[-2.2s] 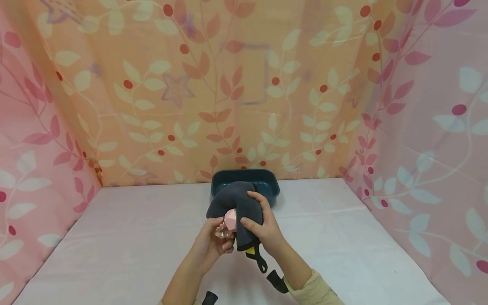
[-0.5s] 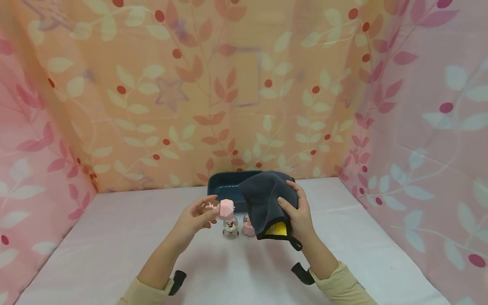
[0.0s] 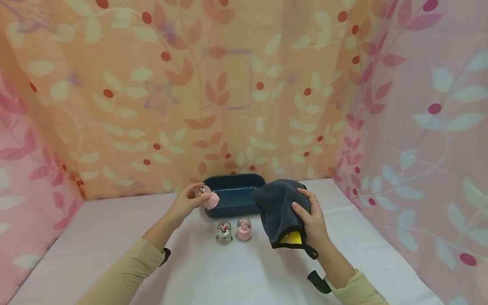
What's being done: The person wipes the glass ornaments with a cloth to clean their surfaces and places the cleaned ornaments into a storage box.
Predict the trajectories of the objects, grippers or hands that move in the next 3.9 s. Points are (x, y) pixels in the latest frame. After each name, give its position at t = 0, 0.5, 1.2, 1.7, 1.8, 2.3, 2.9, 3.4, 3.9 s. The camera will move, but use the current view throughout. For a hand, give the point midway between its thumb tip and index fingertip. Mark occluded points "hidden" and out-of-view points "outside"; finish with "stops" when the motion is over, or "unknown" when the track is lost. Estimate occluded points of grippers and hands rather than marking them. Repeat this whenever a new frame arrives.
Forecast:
dark gray and yellow cloth: (281, 212) (284, 217) (283, 221) (286, 221) (286, 221) (284, 221) (283, 221) (281, 224) (279, 225)
snow globe with pink base: (207, 197) (215, 193) (219, 197) stops
left hand: (206, 190) (214, 189) (218, 196) (213, 193) (211, 192) (202, 202) (201, 220) (211, 235) (221, 236)
right hand: (295, 197) (295, 202) (294, 206) (297, 206) (297, 206) (295, 205) (295, 205) (293, 206) (291, 207)

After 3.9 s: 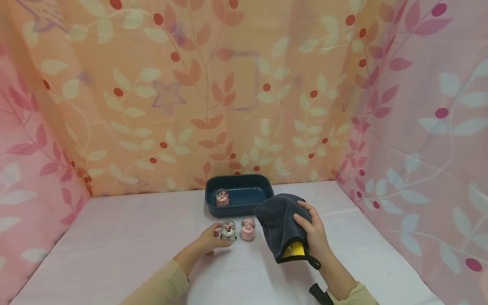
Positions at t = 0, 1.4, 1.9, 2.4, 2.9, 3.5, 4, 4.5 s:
dark gray and yellow cloth: (283, 225) (281, 228) (278, 226) (272, 218) (247, 204) (244, 212) (246, 213) (253, 207)
Santa snow globe with white base: (228, 231) (224, 228) (219, 218) (221, 215) (230, 219) (234, 231) (238, 231) (233, 226)
left hand: (225, 236) (227, 236) (224, 228) (224, 223) (234, 227) (243, 232) (241, 234) (237, 232)
right hand: (296, 208) (292, 210) (291, 209) (284, 202) (256, 204) (250, 210) (256, 201) (265, 195)

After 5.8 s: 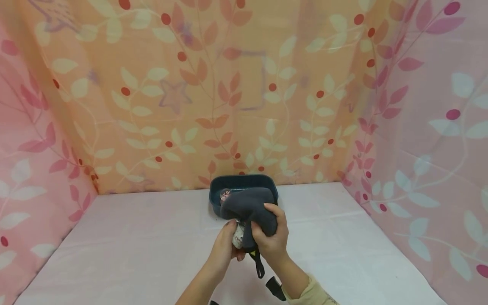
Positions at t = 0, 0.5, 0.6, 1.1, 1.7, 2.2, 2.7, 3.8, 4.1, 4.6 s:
dark gray and yellow cloth: (250, 213) (253, 212) (253, 212) (248, 216) (244, 224) (245, 214) (246, 212) (237, 214) (237, 215) (241, 210)
Santa snow globe with white base: (240, 232) (243, 232) (244, 232) (234, 227) (232, 239) (235, 231) (238, 229) (227, 227) stops
left hand: (239, 224) (240, 226) (240, 226) (237, 224) (233, 224) (231, 222) (230, 222) (225, 218) (222, 216) (224, 223)
right hand: (257, 214) (261, 202) (262, 202) (253, 213) (242, 230) (251, 216) (255, 203) (234, 223) (235, 220) (247, 206)

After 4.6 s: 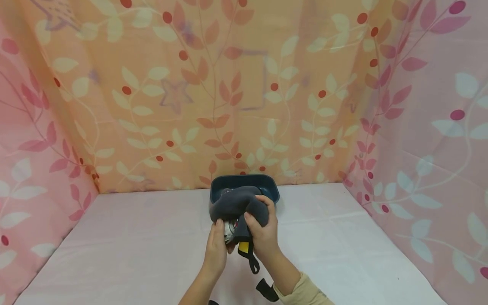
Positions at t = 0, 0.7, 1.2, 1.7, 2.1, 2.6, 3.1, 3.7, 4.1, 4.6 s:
Santa snow globe with white base: (231, 229) (225, 220) (228, 225) (224, 226) (229, 230) (234, 230) (231, 228) (225, 233) (233, 232) (226, 235)
left hand: (225, 223) (217, 214) (227, 217) (226, 217) (227, 224) (228, 226) (227, 221) (228, 226) (225, 225) (226, 219)
right hand: (249, 206) (256, 200) (243, 215) (237, 219) (248, 208) (258, 203) (256, 207) (241, 212) (253, 206) (244, 220)

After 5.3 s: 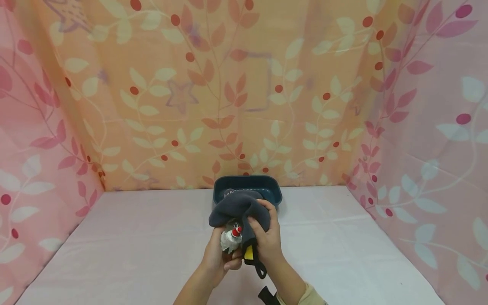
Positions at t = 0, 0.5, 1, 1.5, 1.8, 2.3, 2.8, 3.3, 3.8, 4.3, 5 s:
dark gray and yellow cloth: (243, 217) (245, 212) (245, 215) (249, 217) (257, 212) (240, 220) (242, 223) (253, 222) (250, 216) (243, 220) (250, 219)
Santa snow globe with white base: (233, 236) (231, 230) (227, 222) (228, 225) (227, 228) (228, 232) (228, 242) (232, 238) (230, 234) (228, 233) (235, 232)
left hand: (233, 234) (230, 225) (235, 219) (228, 214) (228, 218) (233, 226) (237, 228) (231, 226) (230, 223) (235, 226) (236, 233)
right hand: (250, 210) (250, 210) (247, 219) (252, 219) (261, 212) (238, 220) (240, 219) (256, 209) (252, 215) (241, 220) (253, 210)

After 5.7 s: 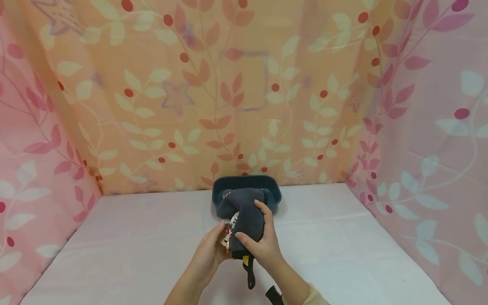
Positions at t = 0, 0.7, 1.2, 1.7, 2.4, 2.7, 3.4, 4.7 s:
dark gray and yellow cloth: (246, 219) (250, 220) (255, 221) (263, 214) (252, 221) (254, 220) (262, 215) (256, 218)
right hand: (245, 217) (249, 216) (257, 214) (270, 211) (250, 220) (253, 219) (271, 208) (257, 217)

